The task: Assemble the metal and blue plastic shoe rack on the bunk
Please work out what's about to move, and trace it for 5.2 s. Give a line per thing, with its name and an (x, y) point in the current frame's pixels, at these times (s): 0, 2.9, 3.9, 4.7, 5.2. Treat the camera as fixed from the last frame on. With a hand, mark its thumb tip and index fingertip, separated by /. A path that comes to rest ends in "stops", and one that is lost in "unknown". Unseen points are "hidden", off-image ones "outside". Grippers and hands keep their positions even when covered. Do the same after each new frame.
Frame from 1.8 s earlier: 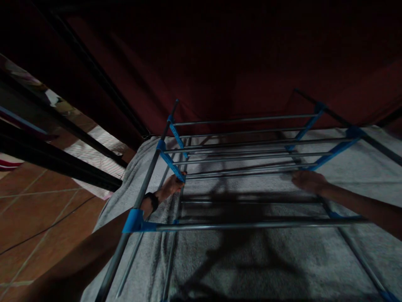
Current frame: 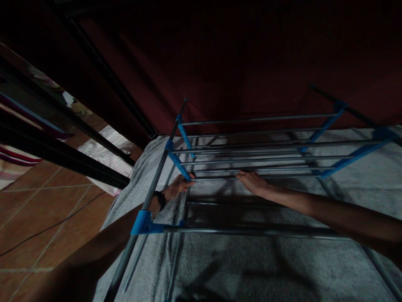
left hand: (196, 183)/(194, 179) (195, 177)/(191, 169) (193, 175)/(190, 172) stops
right hand: (244, 181)/(237, 182) (257, 173)/(249, 169) (230, 172)/(224, 173) (196, 173)/(192, 171) (189, 175)/(190, 172)

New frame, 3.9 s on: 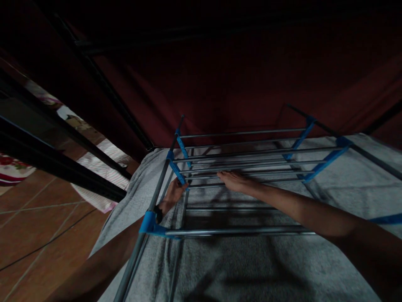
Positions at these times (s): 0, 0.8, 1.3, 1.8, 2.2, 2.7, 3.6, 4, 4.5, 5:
right hand: (224, 179)/(218, 180) (192, 182)/(188, 180) (186, 183)/(186, 181) (183, 183)/(188, 181) (183, 182)/(189, 182) (189, 183)/(190, 181) (188, 187)/(189, 184) stops

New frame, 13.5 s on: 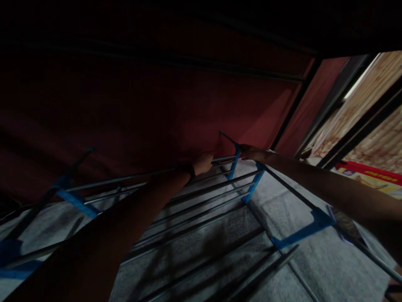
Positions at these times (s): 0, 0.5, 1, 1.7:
left hand: (211, 164)/(214, 161) (215, 157)/(216, 157) stops

